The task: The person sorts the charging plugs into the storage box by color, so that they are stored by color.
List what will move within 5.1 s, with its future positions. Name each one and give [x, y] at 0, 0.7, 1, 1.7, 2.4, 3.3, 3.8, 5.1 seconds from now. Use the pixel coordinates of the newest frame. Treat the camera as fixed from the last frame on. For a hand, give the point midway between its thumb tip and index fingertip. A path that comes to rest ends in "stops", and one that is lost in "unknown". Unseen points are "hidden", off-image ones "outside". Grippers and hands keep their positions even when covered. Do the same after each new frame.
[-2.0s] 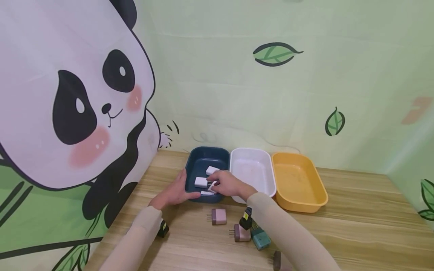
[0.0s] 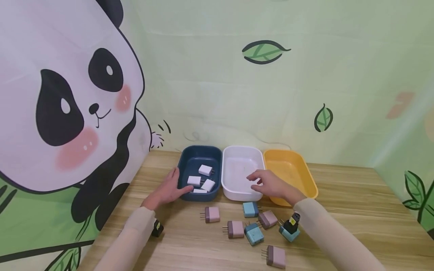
pink charger plug: [212, 215] [212, 215] [212, 215] [212, 215] [213, 213] [215, 214] [222, 204] [232, 175]
left hand: [185, 173] [197, 176] [208, 183] [217, 204] [215, 206] [217, 208] [225, 199] [233, 173]
right hand: [244, 179] [249, 179] [251, 175] stops

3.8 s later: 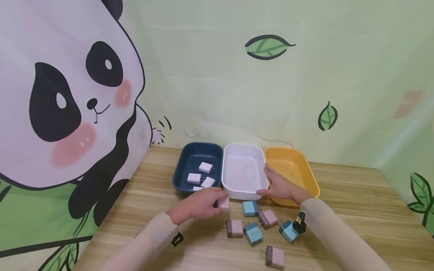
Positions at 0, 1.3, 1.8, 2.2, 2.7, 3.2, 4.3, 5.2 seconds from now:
pink charger plug: [222, 203] [233, 174] [236, 170] [234, 170] [235, 170] [234, 170] [236, 175] [236, 175]
left hand: [225, 198] [234, 171] [236, 168] [235, 168] [235, 167] [235, 167] [232, 172] [236, 210]

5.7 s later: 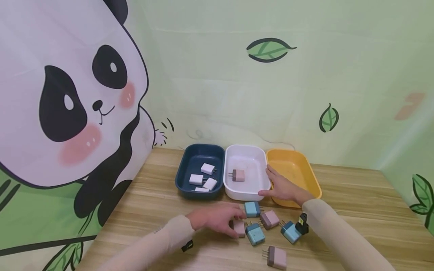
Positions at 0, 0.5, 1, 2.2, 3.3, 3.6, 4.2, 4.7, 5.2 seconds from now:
pink charger plug: [238, 228] [238, 228] [237, 228] [236, 202] [245, 184] [247, 180] [247, 177] stops
left hand: [238, 220] [239, 223] [237, 223] [237, 200] [245, 179] [247, 176] [246, 173] stops

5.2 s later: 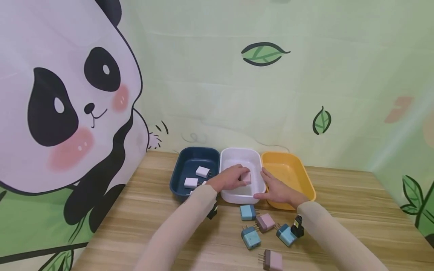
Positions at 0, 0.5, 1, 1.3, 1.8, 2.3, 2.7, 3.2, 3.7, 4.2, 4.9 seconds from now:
pink charger plug: [244, 178] [246, 177] [247, 177] [250, 185] stops
left hand: [244, 174] [245, 175] [246, 173] [242, 172] [240, 178] [245, 202] [257, 227] [265, 242] [268, 248] [267, 251] [265, 251]

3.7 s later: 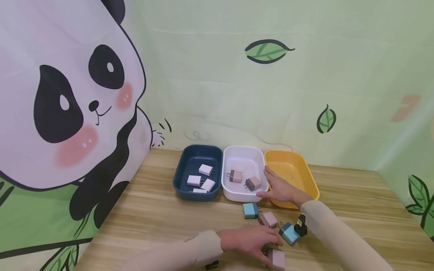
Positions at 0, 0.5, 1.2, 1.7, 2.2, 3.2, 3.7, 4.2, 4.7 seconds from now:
pink charger plug: [276, 259] [276, 259] [274, 258] [272, 257] [266, 240] [243, 199] [240, 184] [239, 180] [239, 180]
left hand: [270, 246] [270, 249] [267, 249] [266, 247] [261, 233] [241, 195] [237, 180] [236, 177] [236, 177]

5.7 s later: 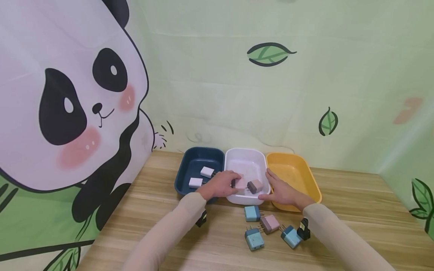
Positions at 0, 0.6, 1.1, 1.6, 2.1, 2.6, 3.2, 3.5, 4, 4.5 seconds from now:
left hand: [236, 180] [236, 180] [248, 200] [256, 212] [261, 215] [264, 218] stops

